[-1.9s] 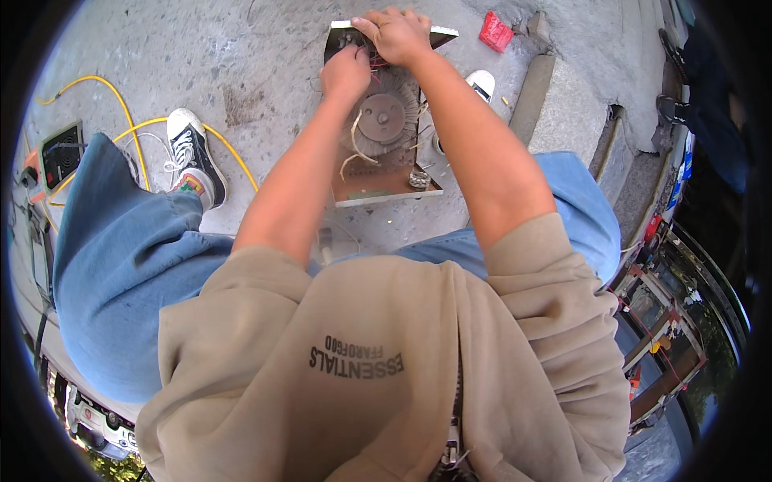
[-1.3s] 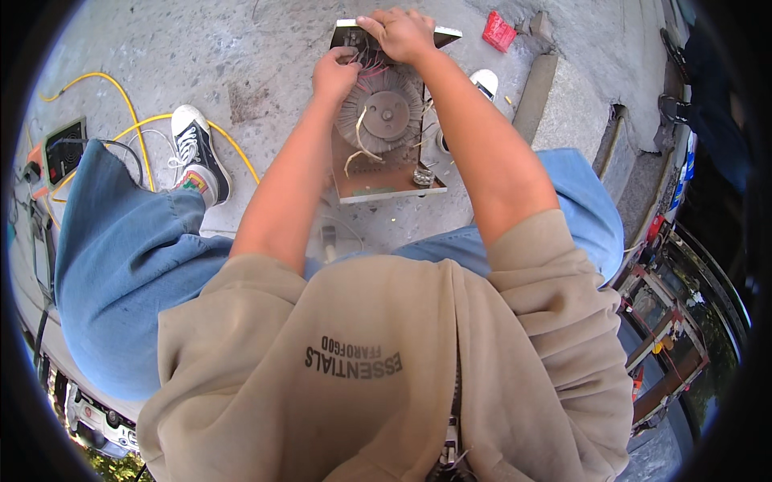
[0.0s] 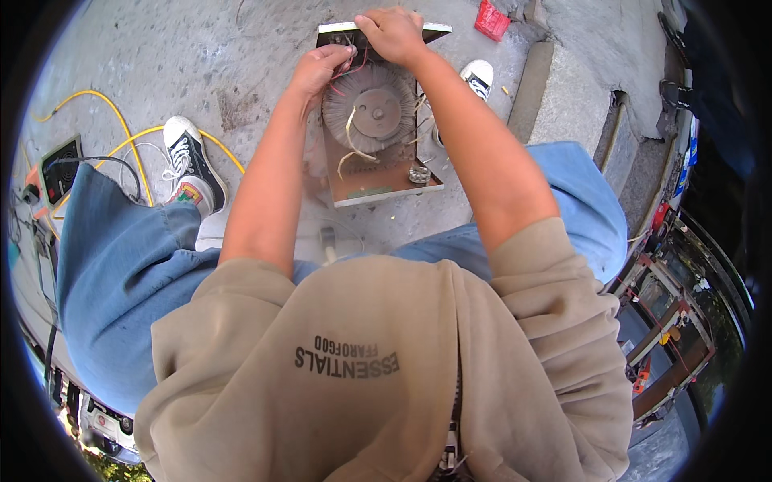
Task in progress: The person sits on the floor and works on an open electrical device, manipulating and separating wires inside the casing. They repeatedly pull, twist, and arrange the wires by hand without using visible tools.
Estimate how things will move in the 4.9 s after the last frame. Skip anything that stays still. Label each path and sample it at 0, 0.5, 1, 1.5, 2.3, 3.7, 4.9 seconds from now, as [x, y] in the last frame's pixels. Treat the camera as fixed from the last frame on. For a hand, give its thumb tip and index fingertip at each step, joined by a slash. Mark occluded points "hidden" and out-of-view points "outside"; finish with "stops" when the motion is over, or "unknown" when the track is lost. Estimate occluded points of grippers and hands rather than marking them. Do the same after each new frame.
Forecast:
bundle of thin red and black wires: [351, 64] [355, 56] [358, 57] [360, 66] [358, 72] [346, 81] [362, 64]
left hand: [352, 51]/[355, 54] [334, 39]/[334, 47] [337, 33]/[344, 47] [336, 42]/[348, 48] [333, 39]/[338, 53] [341, 2]/[333, 12] outside/[331, 18]
right hand: [358, 20]/[358, 20] [358, 17]/[360, 20] [356, 20]/[359, 23] [354, 19]/[358, 20] [352, 22]/[355, 21] [343, 44]/[348, 56] [409, 19]/[394, 32]

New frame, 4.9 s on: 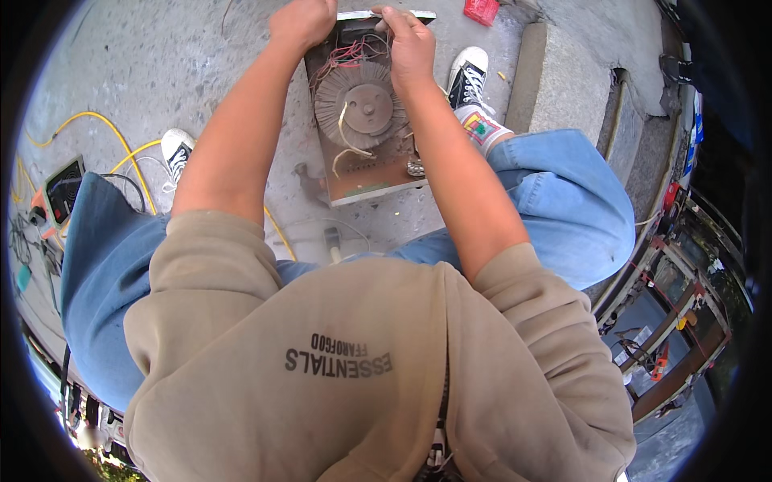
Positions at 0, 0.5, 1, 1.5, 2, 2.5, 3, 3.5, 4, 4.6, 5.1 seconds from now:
bundle of thin red and black wires: [350, 54] [350, 54] [350, 54] [334, 68] [290, 95] [284, 101] [299, 90] [288, 87] [322, 70] [328, 69] [328, 73]
left hand: outside/[315, 18] outside/[318, 19] outside/[317, 10] [310, 53]/[309, 45] [301, 78]/[310, 79] [295, 76]/[299, 76] [305, 81]/[304, 71] [306, 69]/[309, 63] [336, 73]/[339, 62] [314, 77]/[316, 73] [340, 71]/[342, 61]
right hand: [390, 10]/[376, 25] [400, 5]/[383, 13] [393, 38]/[380, 60] [398, 57]/[390, 67] [405, 66]/[398, 73] [393, 65]/[388, 78] [358, 80]/[353, 91] [318, 97]/[327, 95] [334, 69]/[344, 63] [382, 44]/[386, 41] [351, 69]/[355, 61]

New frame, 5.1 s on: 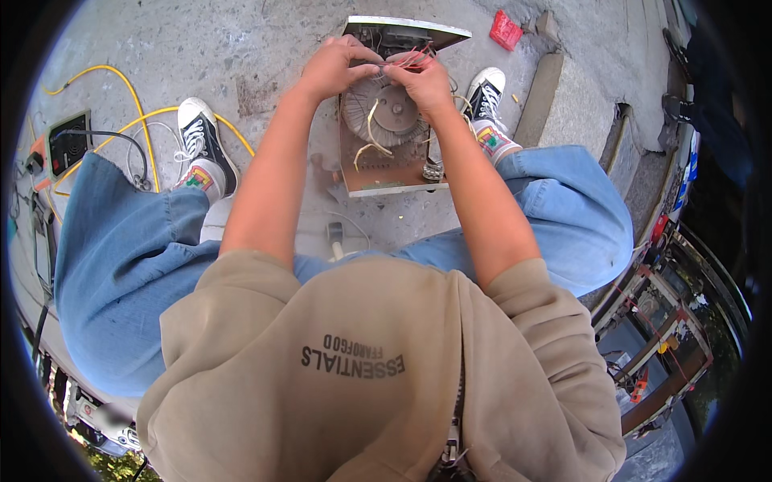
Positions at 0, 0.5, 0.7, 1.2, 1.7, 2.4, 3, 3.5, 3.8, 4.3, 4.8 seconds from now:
bundle of thin red and black wires: [388, 61] [374, 68] [314, 64] [334, 51] [288, 77] [273, 79] [279, 73] [270, 72] [275, 69] [259, 65] [265, 66]
single long red wire: hidden hidden [381, 58] [374, 61] [365, 62] [395, 59] [389, 59] [375, 50] [365, 53] [392, 54] [409, 41]
left hand: [372, 69]/[375, 60] [360, 71]/[359, 64] [299, 76]/[295, 71] [357, 74]/[340, 60] [275, 96]/[269, 98] [255, 96]/[258, 87] [264, 78]/[265, 64] [254, 79]/[249, 69] [290, 85]/[258, 75] [277, 80]/[237, 80] [283, 78]/[258, 79]
right hand: [384, 69]/[388, 62] [380, 74]/[385, 70] [401, 66]/[406, 61] [384, 75]/[385, 68] [393, 74]/[396, 71] [422, 89]/[424, 82] [501, 66]/[512, 50] [375, 83]/[379, 44] [344, 69]/[353, 74] [387, 56]/[385, 77] [411, 34]/[408, 40]

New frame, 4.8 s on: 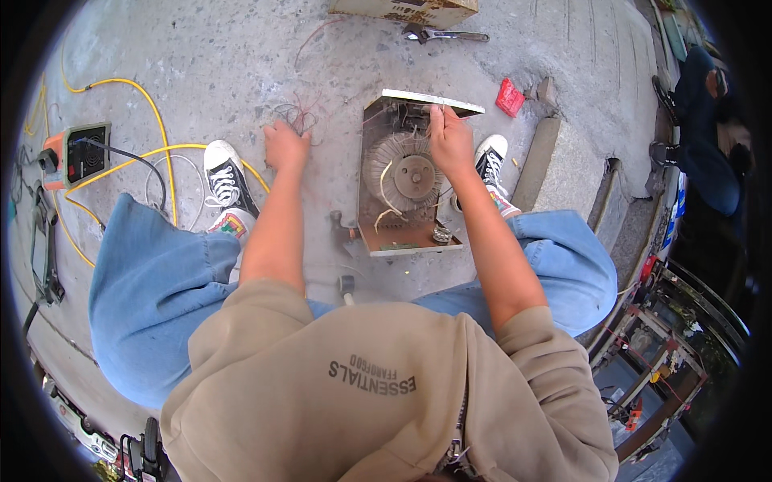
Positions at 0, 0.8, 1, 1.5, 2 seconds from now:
bundle of thin red and black wires: [292, 118] [294, 123] [293, 121] [293, 104] [314, 45]
single long red wire: [434, 118] [453, 190] [486, 211] [590, 229] [484, 105]
left hand: [308, 132]/[284, 129] [296, 139]/[284, 142] [295, 139]/[285, 142] [290, 123]/[282, 120] [309, 57]/[297, 42]
right hand: [434, 108]/[430, 113] [449, 120]/[447, 136] [473, 123]/[472, 148] [587, 95]/[586, 131] [481, 21]/[464, 36]

